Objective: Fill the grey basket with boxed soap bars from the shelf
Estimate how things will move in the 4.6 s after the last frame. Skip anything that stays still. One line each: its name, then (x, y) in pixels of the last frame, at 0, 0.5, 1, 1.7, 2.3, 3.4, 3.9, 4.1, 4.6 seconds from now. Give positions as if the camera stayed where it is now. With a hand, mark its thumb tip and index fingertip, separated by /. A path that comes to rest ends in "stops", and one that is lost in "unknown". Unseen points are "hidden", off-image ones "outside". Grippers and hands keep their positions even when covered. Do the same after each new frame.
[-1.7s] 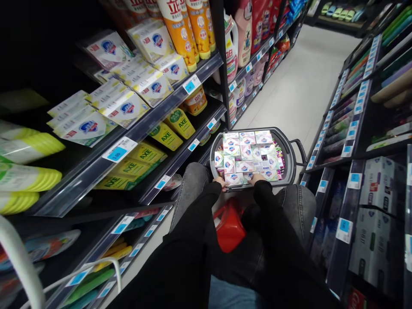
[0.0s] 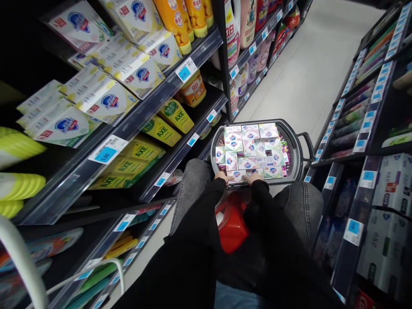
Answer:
left hand: (234, 178)/(229, 179) (223, 152)/(219, 150) (232, 139)/(227, 139) (231, 137)/(227, 141) (233, 146)/(220, 139) (239, 148)/(223, 145) (241, 153)/(225, 138) (240, 152)/(224, 139) (228, 137)/(225, 138)
right hand: (245, 175)/(250, 177) (250, 164)/(254, 167) (251, 140)/(249, 132) (266, 134)/(276, 128) (263, 136)/(273, 136) (249, 147)/(253, 148) (243, 152)/(251, 146) (243, 152)/(251, 146) (268, 131)/(277, 128)

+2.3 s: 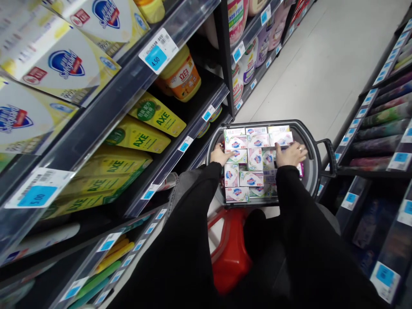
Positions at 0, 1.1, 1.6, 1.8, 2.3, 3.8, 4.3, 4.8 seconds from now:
left hand: (235, 153)/(220, 143) (242, 157)/(222, 151) (244, 163)/(225, 144) (243, 162)/(225, 145) (229, 143)/(226, 142) (220, 150)/(216, 147) (229, 177)/(225, 177) (230, 182)/(228, 187)
right hand: (274, 143)/(286, 142) (255, 155)/(259, 155) (247, 160)/(258, 153) (247, 161)/(257, 153) (280, 138)/(292, 133) (283, 137)/(286, 141) (270, 157)/(279, 157) (254, 176)/(261, 176)

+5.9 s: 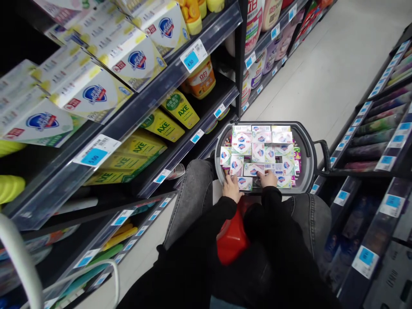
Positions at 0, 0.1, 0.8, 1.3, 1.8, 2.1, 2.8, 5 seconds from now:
left hand: (242, 194)/(235, 175) (241, 193)/(236, 175) (241, 190)/(231, 168) (242, 192)/(234, 178) (233, 184)/(233, 179) (233, 184)/(232, 179) (236, 187)/(235, 183) (197, 191)/(198, 181)

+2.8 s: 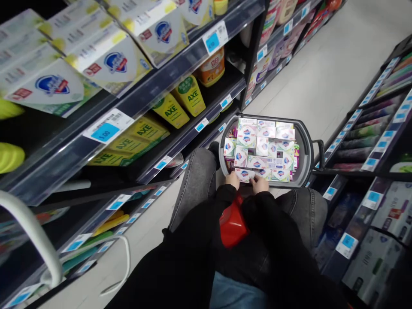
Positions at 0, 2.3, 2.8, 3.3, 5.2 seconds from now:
pink and white soap box: hidden hidden hidden outside (272, 144)
left hand: (237, 178)/(236, 174) (210, 175)/(210, 165) outside outside (231, 180)/(230, 176)
right hand: (250, 179)/(251, 178) (267, 198)/(262, 197) unknown

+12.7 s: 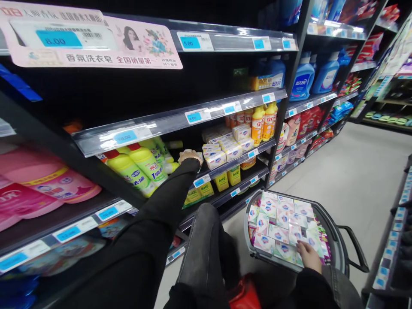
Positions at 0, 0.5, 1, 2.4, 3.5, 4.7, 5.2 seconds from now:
green and white soap box: (196, 160) (202, 155) (267, 251) (317, 240) stops
green and white soap box: hidden (213, 158) hidden (259, 249) (261, 252) (325, 224) (325, 227)
left hand: (201, 165)/(193, 154) (206, 162)/(210, 160) (268, 245)/(269, 243) (268, 245)/(264, 246) (267, 247)/(266, 246) (255, 236)/(254, 236) (255, 238)/(255, 240)
right hand: (299, 243)/(294, 244) (291, 234)/(289, 234) (267, 255)/(272, 252) (317, 236)/(319, 235) (323, 237)/(332, 228) (323, 224)/(329, 228) (324, 228)/(326, 231)

